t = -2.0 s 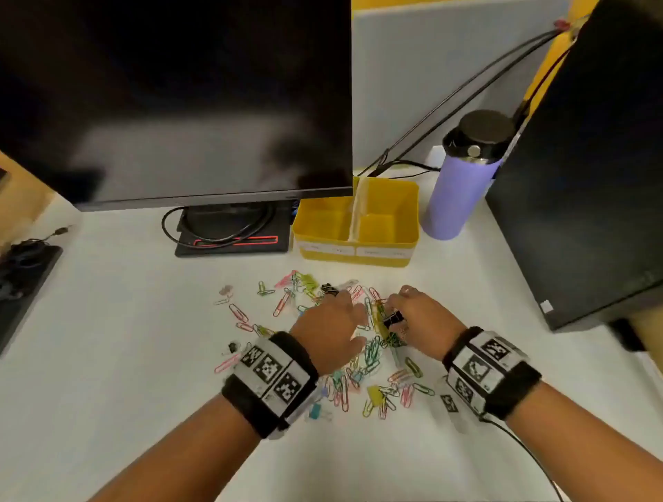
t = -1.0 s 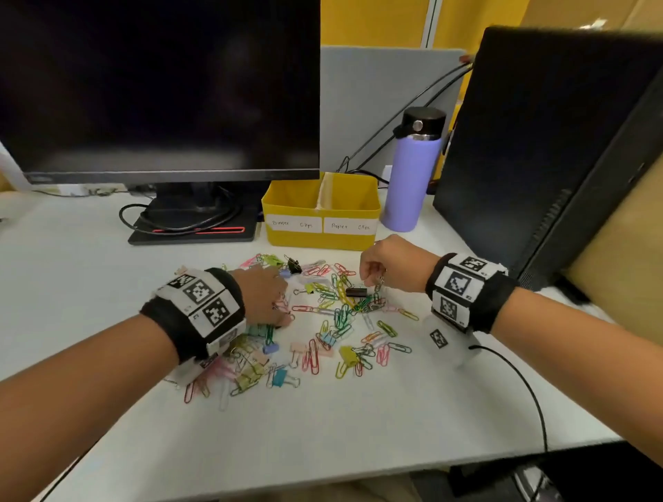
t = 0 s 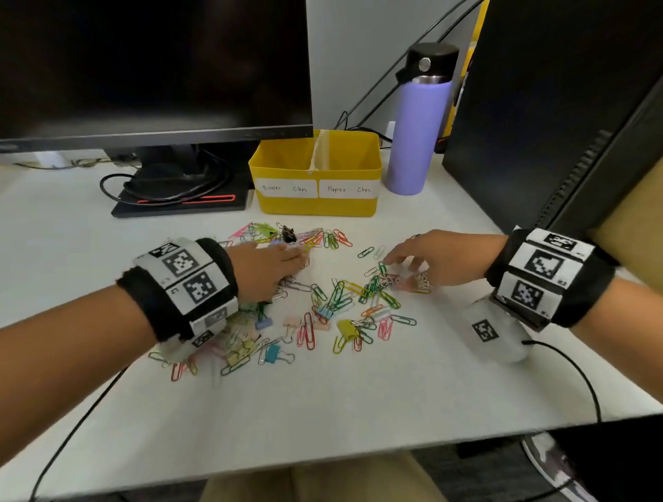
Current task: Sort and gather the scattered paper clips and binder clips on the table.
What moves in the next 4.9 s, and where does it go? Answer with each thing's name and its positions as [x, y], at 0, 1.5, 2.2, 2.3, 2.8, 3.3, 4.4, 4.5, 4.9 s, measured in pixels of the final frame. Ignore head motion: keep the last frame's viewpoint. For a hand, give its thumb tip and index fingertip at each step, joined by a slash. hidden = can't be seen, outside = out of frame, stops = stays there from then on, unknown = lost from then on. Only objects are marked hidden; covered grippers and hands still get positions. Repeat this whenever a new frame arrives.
bunch of mostly green paper clips: [371, 300] [365, 299] [355, 299] [354, 300] [353, 301] [335, 298] [335, 285] [335, 318] [339, 282]
pile of mixed colourful clips: [243, 331] [232, 331] [241, 343] [241, 343] [228, 331] [224, 320] [196, 282] [194, 280] [158, 296]
black binder clip: [288, 235] [288, 235] [323, 257] [321, 261] [293, 253] [266, 245] hidden hidden hidden
left hand: [279, 278]/[306, 255] [268, 272]/[285, 264] [291, 284]/[316, 260] [296, 271]/[329, 243] [262, 264]/[281, 245] [249, 233]/[266, 222] [196, 320]/[226, 290] [218, 306]/[241, 280] [251, 388]/[283, 346]
right hand: [399, 287]/[380, 266] [362, 236]/[350, 224] [359, 274]/[324, 260] [356, 278]/[321, 264] [349, 268]/[330, 266] [316, 238]/[307, 247] [332, 314]/[311, 312] [314, 304]/[277, 292] [356, 329]/[302, 321]

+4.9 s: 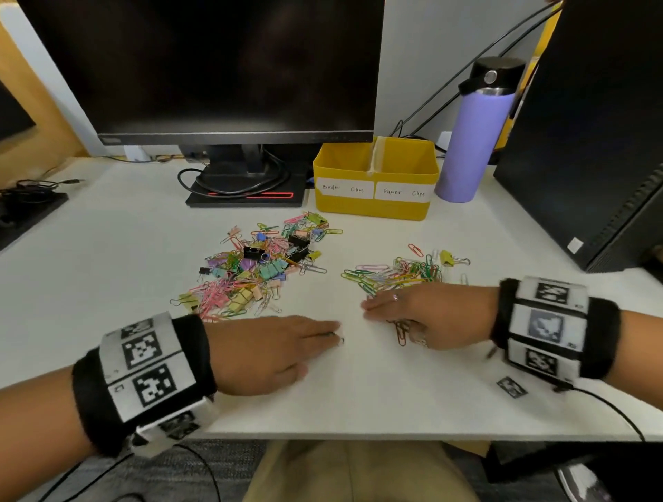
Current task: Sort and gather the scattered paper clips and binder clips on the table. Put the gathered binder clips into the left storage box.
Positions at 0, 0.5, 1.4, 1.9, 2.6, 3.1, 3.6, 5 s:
bunch of mostly green paper clips: [394, 276] [405, 287] [409, 301] [395, 295] [395, 295] [384, 286] [395, 280] [381, 285]
left hand: [315, 361]/[341, 329] [379, 250]/[387, 237] [398, 321]/[395, 282] [388, 208]/[389, 201] [376, 187]/[388, 186] [358, 289]/[354, 265] [363, 288]/[365, 271] [381, 273]/[392, 261]
right hand: [411, 320]/[358, 309] [439, 262]/[436, 250] [425, 310]/[417, 276] [441, 253]/[449, 244] [446, 220]/[434, 208] [416, 303]/[399, 270] [433, 283]/[426, 277] [457, 304]/[476, 294]

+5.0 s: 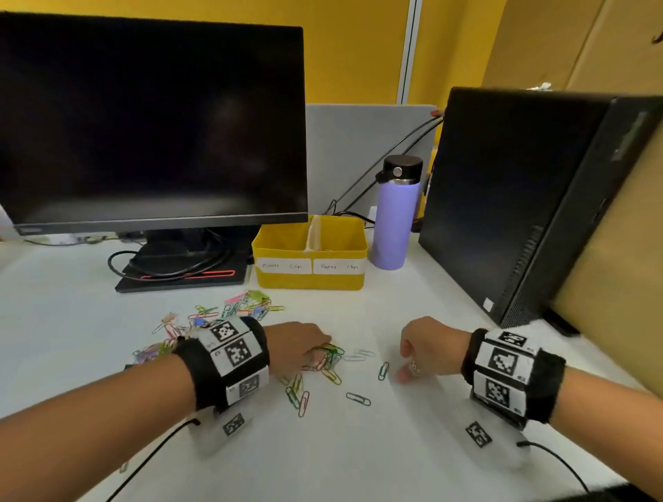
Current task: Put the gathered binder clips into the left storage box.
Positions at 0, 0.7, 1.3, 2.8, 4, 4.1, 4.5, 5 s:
bunch of mostly green paper clips: [323, 362] [306, 372] [306, 369] [348, 393] stops
left hand: [321, 352]/[332, 335] [317, 417]/[290, 360] [296, 381]/[286, 357] [303, 395]/[277, 343] [308, 357]/[315, 368] [306, 336]/[314, 334] [323, 202]/[322, 209] [320, 276]/[308, 279]
right hand: [395, 376]/[411, 362] [327, 370]/[319, 358] [315, 377]/[311, 351] [374, 400]/[345, 351] [377, 360]/[367, 355] [378, 351]/[369, 350] [348, 213]/[343, 222] [371, 286]/[360, 280]

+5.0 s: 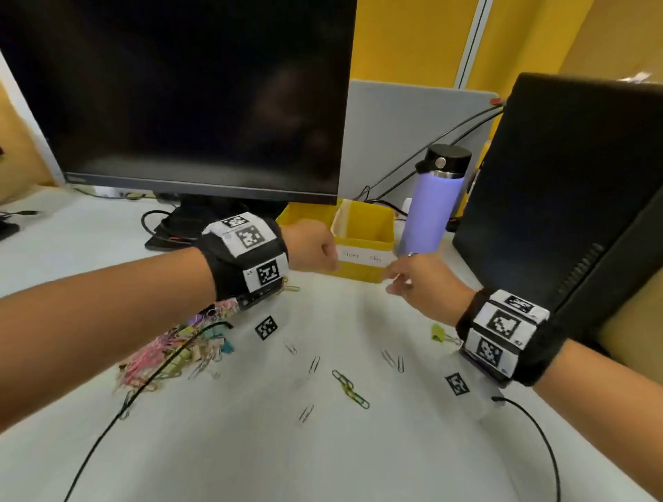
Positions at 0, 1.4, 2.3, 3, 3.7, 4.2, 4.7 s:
bunch of mostly green paper clips: [350, 389] [331, 379] [368, 351] hidden hidden hidden hidden
left hand: [338, 264]/[326, 265] [289, 375]/[296, 370] [304, 354]/[317, 364] [302, 368]/[292, 378] [316, 367]/[306, 366] [358, 266]/[357, 270] [358, 209]/[361, 220]
right hand: [390, 283]/[380, 275] [350, 374]/[333, 367] [361, 314]/[357, 338] [329, 411]/[328, 396] [348, 397]/[354, 388] [401, 251]/[408, 246] [372, 207]/[366, 214]

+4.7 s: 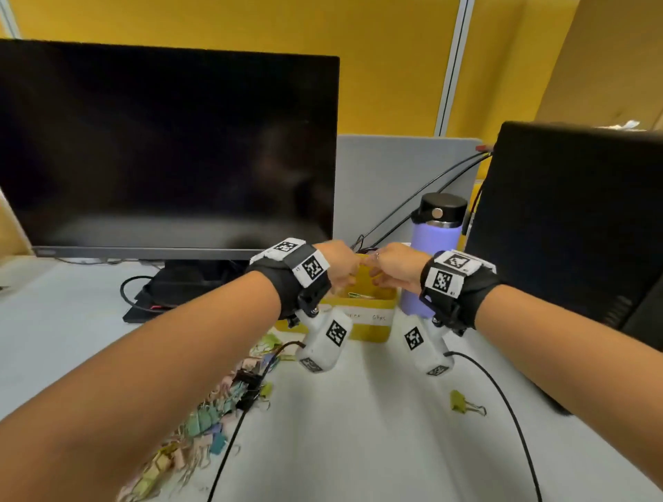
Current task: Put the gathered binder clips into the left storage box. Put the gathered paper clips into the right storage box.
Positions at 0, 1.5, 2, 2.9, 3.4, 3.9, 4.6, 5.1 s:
pile of mixed colourful clips: [212, 414] [244, 430] [196, 450] [196, 450] [196, 450] [210, 435] [238, 404] [253, 386]
teal binder clip: hidden [303, 474] [303, 474] [351, 487] hidden hidden hidden hidden
left hand: [355, 267]/[359, 278] [235, 462]/[249, 423] [149, 409]/[162, 389] outside [168, 463]/[198, 454] [172, 459]/[212, 427] [261, 451]/[271, 433] [219, 419]/[252, 396]
right hand: [369, 262]/[363, 269] [311, 443]/[305, 398] [320, 404]/[295, 415] [335, 453]/[320, 462] [330, 493]/[317, 484] [351, 485]/outside [372, 497]/outside [300, 449]/[262, 457]

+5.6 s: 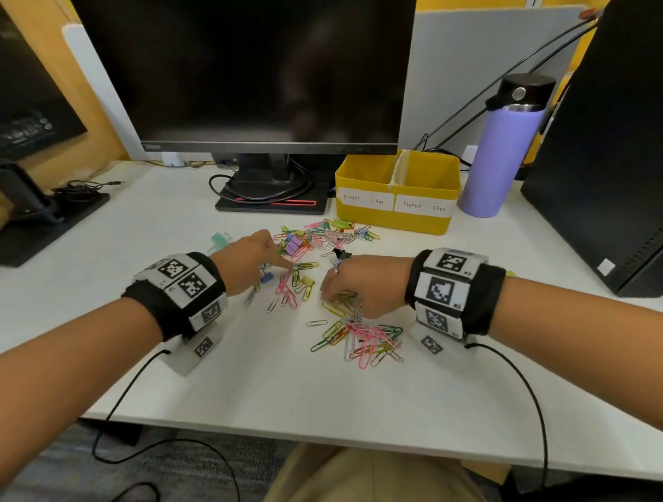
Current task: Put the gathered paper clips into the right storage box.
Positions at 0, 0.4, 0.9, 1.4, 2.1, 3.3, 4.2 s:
pile of mixed colourful clips: [306, 246] [285, 249] [286, 239] [286, 239] [262, 246] [295, 244] [295, 244]
small blue binder clip: [266, 276] [266, 276] [267, 270] [203, 286] hidden [203, 287] [203, 287]
left hand: [270, 272]/[294, 262] [225, 266]/[244, 264] [273, 275]/[270, 265] [201, 289]/[208, 280] [210, 290]/[225, 272] [294, 353]/[307, 299] [357, 360]/[352, 301]
right hand: [355, 297]/[322, 296] [309, 273]/[296, 268] [346, 259]/[336, 259] [271, 270]/[241, 269] [294, 262]/[280, 262] [365, 275]/[353, 281] [391, 335]/[380, 313]

